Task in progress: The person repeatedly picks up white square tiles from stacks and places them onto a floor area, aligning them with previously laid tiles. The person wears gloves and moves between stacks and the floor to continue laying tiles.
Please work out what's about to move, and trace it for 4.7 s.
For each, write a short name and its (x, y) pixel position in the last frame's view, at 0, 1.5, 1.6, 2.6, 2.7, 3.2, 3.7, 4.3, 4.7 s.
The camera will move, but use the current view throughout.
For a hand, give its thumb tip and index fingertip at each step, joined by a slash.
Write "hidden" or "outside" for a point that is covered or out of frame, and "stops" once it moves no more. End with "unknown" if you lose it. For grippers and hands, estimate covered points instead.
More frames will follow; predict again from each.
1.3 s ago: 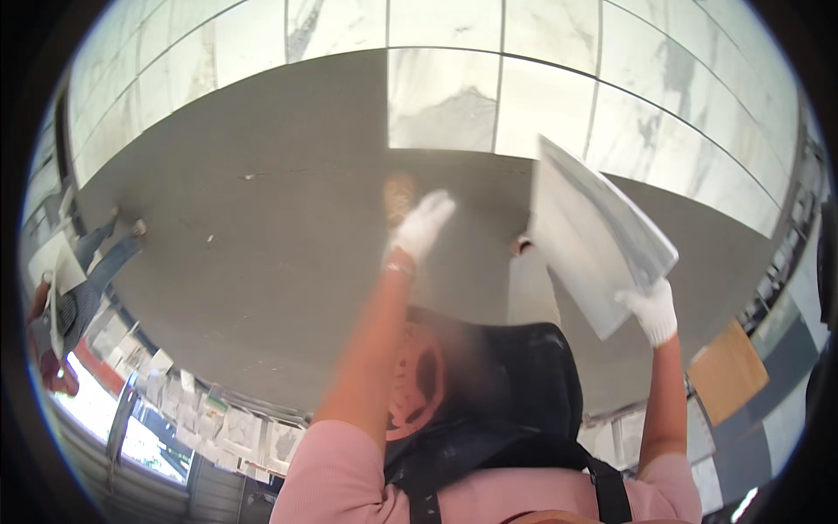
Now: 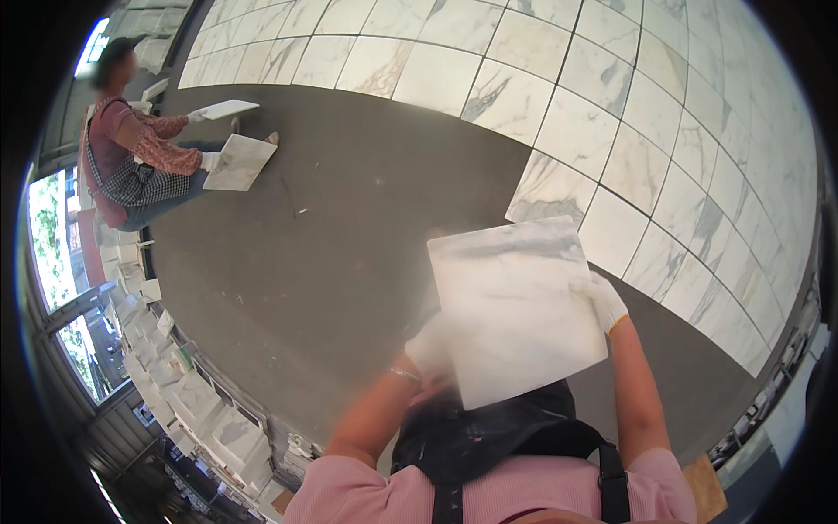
white marble tile with grey veins: (516, 309) (387, 162) (389, 163) (396, 144) (400, 140) (404, 140) (410, 144) stops
left hand: (472, 326)/(482, 318) (392, 195)/(398, 188) (393, 197)/(398, 192) (361, 158)/(364, 162) (364, 152)/(367, 156) (367, 150)/(371, 155) (372, 160)/(374, 163) (374, 164)/(374, 164) (371, 162)/(368, 164)
right hand: (575, 283)/(568, 272) (430, 189)/(431, 191) (431, 192)/(433, 194) (443, 170)/(444, 181) (444, 165)/(448, 176) (444, 163)/(446, 173) (443, 169)/(451, 183) stops

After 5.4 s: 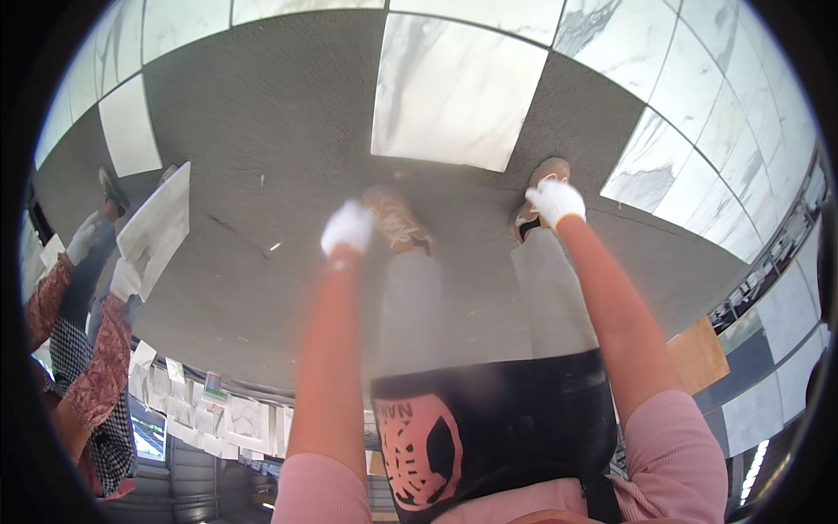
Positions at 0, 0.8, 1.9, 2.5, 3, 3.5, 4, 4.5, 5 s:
left hand: (367, 215)/(357, 216) (326, 422)/(327, 406) (418, 458)/(420, 454) (329, 452)/(330, 444) (301, 450)/(305, 445) (222, 427)/(225, 424) (162, 423)/(159, 412) (189, 411)/(192, 408) (173, 415)/(176, 414)
right hand: (537, 198)/(539, 198) (604, 368)/(601, 372) (516, 411)/(524, 403) (372, 440)/(388, 441) (223, 446)/(222, 436) (221, 416)/(226, 409) (245, 416)/(251, 420) (145, 400)/(145, 393) (153, 396)/(154, 392)

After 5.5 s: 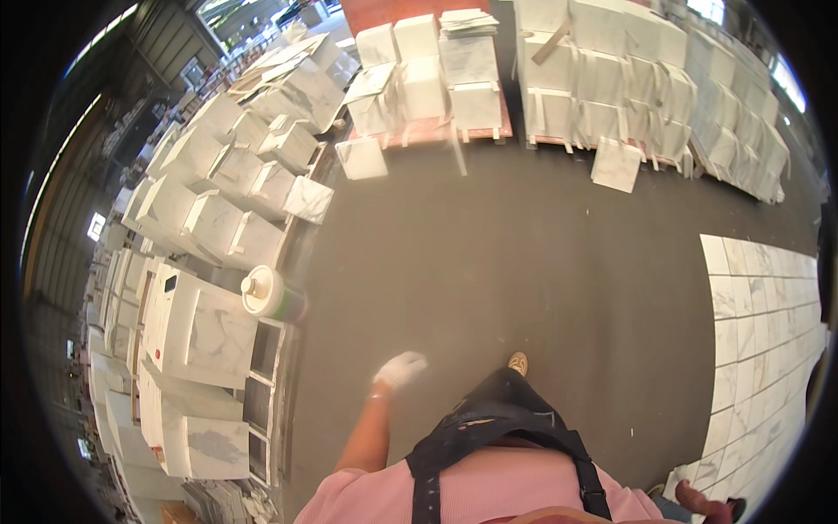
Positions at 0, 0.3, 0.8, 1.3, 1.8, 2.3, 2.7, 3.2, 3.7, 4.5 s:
plain white square tile: hidden hidden (415, 42) (415, 42) (415, 42) (415, 42) (415, 42) (414, 42) (414, 52) (415, 96)
left hand: (420, 365)/(417, 363) (370, 402)/(374, 406) (360, 316)/(362, 317) (373, 199)/(372, 200) (373, 173)/(373, 177) (379, 90)/(375, 90) (383, 85)/(376, 82) (383, 83)/(376, 82) (383, 85)/(376, 83) (394, 80)/(393, 79)
right hand: (582, 478)/(583, 475) (602, 309)/(600, 307) (542, 263)/(545, 265) (540, 238)/(540, 239) (459, 85)/(462, 86) (425, 49)/(427, 48) (421, 33)/(422, 28) (418, 31)/(417, 26) (419, 41)/(422, 41) (416, 75)/(420, 80)

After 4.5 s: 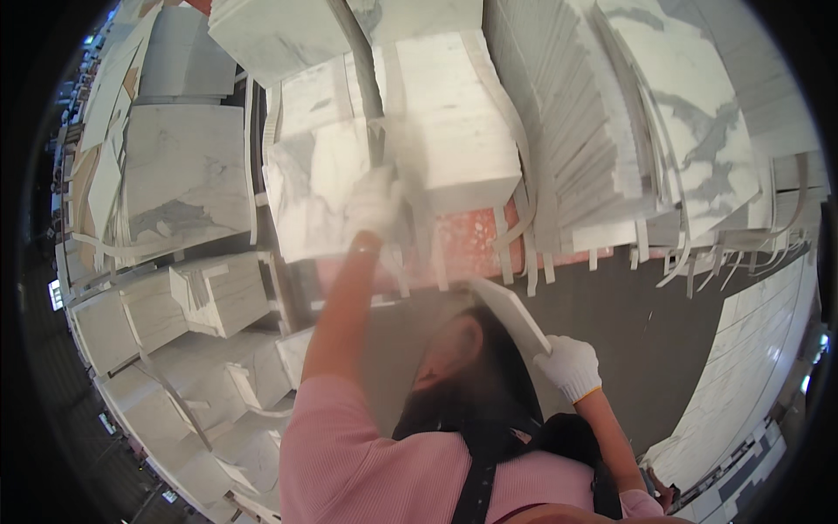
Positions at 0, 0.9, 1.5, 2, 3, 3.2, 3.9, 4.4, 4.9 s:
plain white square tile: (508, 321) (543, 371) (543, 371) (535, 378) (508, 447) (478, 459) (421, 443) (454, 478) (447, 475)
plain white square tile: (461, 194) (471, 191) (473, 195) (466, 233) (563, 367) (589, 376) (613, 447) (604, 474) (608, 463)
left hand: (400, 187)/(387, 169) (470, 198)/(462, 181) (472, 207)/(464, 195) (459, 243)/(459, 234) (555, 397)/(551, 371) (584, 396)/(583, 381) (618, 461)/(620, 450) (616, 482)/(619, 473) (610, 470)/(613, 466)
right hand: (541, 351)/(547, 351) (556, 400)/(561, 400) (556, 396)/(560, 398) (549, 407)/(553, 409) (511, 472)/(514, 470) (478, 483)/(480, 482) (406, 454)/(400, 454) (449, 499)/(442, 495) (458, 482)/(451, 480)

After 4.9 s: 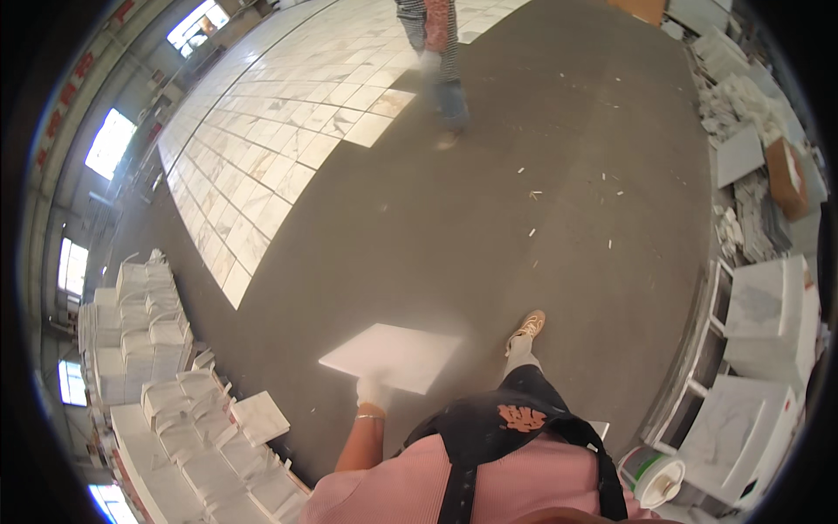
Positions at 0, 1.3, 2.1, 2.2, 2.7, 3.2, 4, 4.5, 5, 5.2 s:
plain white square tile: (598, 431) (625, 137) (567, 32) (563, 30) (525, 19) (476, 7) (446, 28) (447, 33) stops
plain white square tile: (390, 358) (476, 156) (464, 80) (458, 68) (450, 38) (437, 53) (432, 73) stops
left hand: (384, 371)/(382, 362) (481, 166)/(475, 168) (463, 79)/(462, 84) (457, 69)/(458, 72) (451, 36)/(449, 41) (437, 51)/(438, 55) (429, 68)/(430, 75) (433, 71)/(435, 78) stops
right hand: (579, 460)/(585, 459) (642, 175)/(648, 181) (591, 53)/(592, 55) (585, 49)/(586, 51) (541, 28)/(543, 29) (490, 9)/(492, 12) (455, 28)/(456, 30) (459, 31)/(460, 34) (452, 34)/(453, 36) (450, 35)/(451, 37)

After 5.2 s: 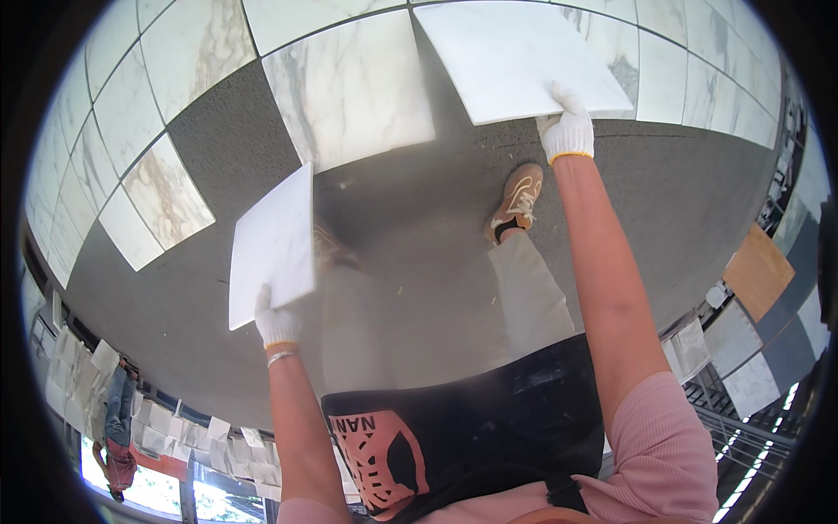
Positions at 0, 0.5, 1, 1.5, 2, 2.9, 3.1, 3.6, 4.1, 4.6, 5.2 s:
plain white square tile: (521, 63) (504, 69) (485, 83) (481, 81) (483, 80) (483, 64) stops
plain white square tile: (272, 246) (276, 249) (273, 248) (273, 250) (278, 251) (247, 242) (234, 215) (238, 161) (250, 154) (262, 146) (256, 140)
left hand: (259, 285)/(269, 274) (264, 290)/(275, 280) (258, 297)/(268, 286) (256, 298)/(267, 287) (262, 300)/(275, 288) (252, 292)/(254, 275) (239, 256)/(241, 240) (258, 208)/(251, 191) (260, 185)/(262, 175) (277, 179)/(280, 176) (317, 263)/(314, 266)
right hand: (555, 88)/(559, 75) (528, 103)/(529, 94) (502, 114)/(496, 113) (499, 115)/(490, 120) (501, 121)/(499, 138) (308, 236)/(305, 229) (278, 201)/(282, 192) (269, 135)/(272, 129) (283, 142)/(291, 136) (336, 190)/(340, 187) (399, 207)/(405, 211)

